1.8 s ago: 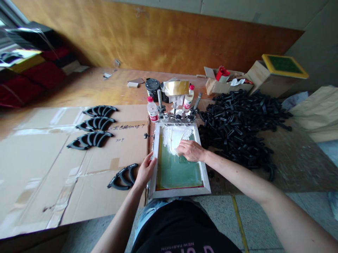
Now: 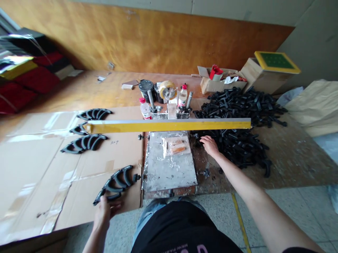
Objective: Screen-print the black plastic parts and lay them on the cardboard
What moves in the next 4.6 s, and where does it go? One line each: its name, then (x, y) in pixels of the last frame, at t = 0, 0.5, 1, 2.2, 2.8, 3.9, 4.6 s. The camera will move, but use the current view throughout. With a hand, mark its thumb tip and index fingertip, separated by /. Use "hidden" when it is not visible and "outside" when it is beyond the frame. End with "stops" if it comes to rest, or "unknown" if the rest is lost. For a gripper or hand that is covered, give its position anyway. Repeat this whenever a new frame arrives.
screen-printing frame with green mesh: (169, 126) (174, 124) (174, 158) (173, 160) (176, 122) (176, 122) (173, 159)
small wooden squeegee: (172, 111) (172, 111) (172, 111) (171, 124) (173, 110) stops
curved black plastic handle: (200, 140) (172, 145) hidden hidden (175, 145) hidden (93, 200)
left hand: (107, 197)/(114, 201) (120, 133)/(129, 136) (135, 149)/(145, 148) (143, 155)/(144, 150) (152, 141)/(157, 141) (117, 165)/(120, 171) (140, 155)/(145, 151)
right hand: (205, 144)/(200, 142) (172, 149)/(171, 147) unknown

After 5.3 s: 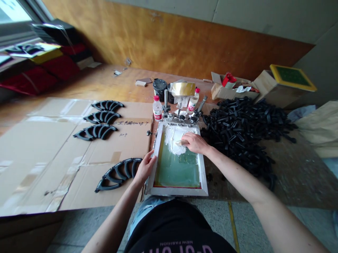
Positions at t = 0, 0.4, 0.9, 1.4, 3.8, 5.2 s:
screen-printing frame with green mesh: (178, 159) (179, 159) (193, 122) (189, 126) (189, 126) hidden
small wooden squeegee: (182, 142) (183, 131) (188, 114) stops
curved black plastic handle: hidden hidden (181, 146) (149, 171) (136, 167) (136, 167)
left hand: (156, 157)/(155, 151) (156, 155)/(154, 149) (147, 118)/(156, 120) (138, 173)/(147, 176) (139, 158)/(134, 151) unknown
right hand: (185, 145)/(182, 147) (182, 136)/(178, 129) (198, 137)/(197, 134) (150, 174)/(148, 172) (218, 175)/(218, 175) (208, 132)/(206, 131)

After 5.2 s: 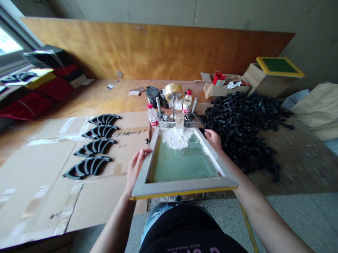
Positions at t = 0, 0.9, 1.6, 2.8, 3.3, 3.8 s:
screen-printing frame with green mesh: hidden (180, 163) (181, 162) (174, 129) (178, 128) hidden
small wooden squeegee: (180, 122) (179, 150) (184, 118) (184, 118) (184, 118) (183, 128)
curved black plastic handle: hidden hidden hidden (208, 142) (178, 150) hidden
right hand: (204, 131)/(202, 131) (181, 152)/(179, 153) (191, 121)/(191, 114) (203, 145)/(203, 142) (175, 157)/(175, 146) (187, 130)/(188, 121)

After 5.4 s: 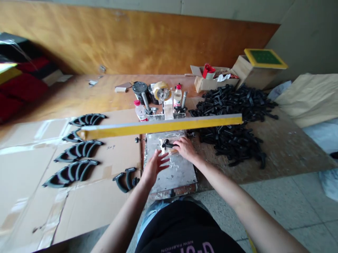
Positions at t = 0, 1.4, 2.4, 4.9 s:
screen-printing frame with green mesh: (164, 126) (171, 158) stops
small wooden squeegee: (168, 112) (168, 112) (167, 142) (169, 124)
curved black plastic handle: (170, 145) (110, 188) stops
left hand: (155, 147)/(161, 148) (131, 149)/(141, 147) (147, 161)/(145, 155) (147, 160)/(144, 154)

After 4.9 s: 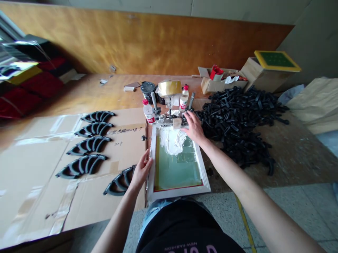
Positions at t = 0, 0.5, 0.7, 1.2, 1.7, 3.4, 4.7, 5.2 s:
screen-printing frame with green mesh: (177, 159) (176, 160) (176, 160) (179, 153) (169, 125) hidden (178, 139) (197, 116)
small wooden squeegee: (177, 124) (177, 148) (175, 147) (176, 115) (176, 115) (176, 124) (176, 113) (176, 113)
curved black plastic handle: hidden hidden hidden hidden (168, 149) (100, 200) stops
left hand: (153, 158)/(150, 152) (154, 160)/(152, 155) (154, 160)/(152, 154) (137, 143)/(147, 142) (166, 155)/(168, 156) unknown
right hand: (185, 128)/(184, 118) (179, 150)/(178, 151) (179, 148)/(175, 149) (192, 114)/(191, 109) (172, 157)/(172, 155) (185, 127)/(184, 117) (197, 122)/(195, 119) (168, 162)/(168, 160)

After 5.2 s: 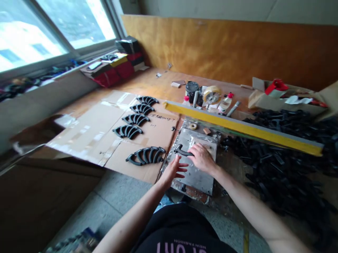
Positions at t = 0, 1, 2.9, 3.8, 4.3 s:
screen-printing frame with green mesh: (232, 129) (232, 129) (232, 129) (232, 129) (203, 129)
curved black plastic handle: (183, 151) (160, 154) stops
curved black plastic handle: hidden hidden (232, 185) (204, 148) (198, 146)
nested bunch of black handles: (146, 155) (120, 149) (124, 146) stops
left hand: (178, 154)/(183, 160) (128, 157)/(125, 155) (174, 156)/(168, 148) (165, 148)/(163, 143) (172, 110)/(180, 113)
right hand: (188, 157)/(188, 155) (137, 163)/(140, 157) (246, 179)/(257, 178) (207, 152)/(204, 148) (193, 151)/(194, 141)

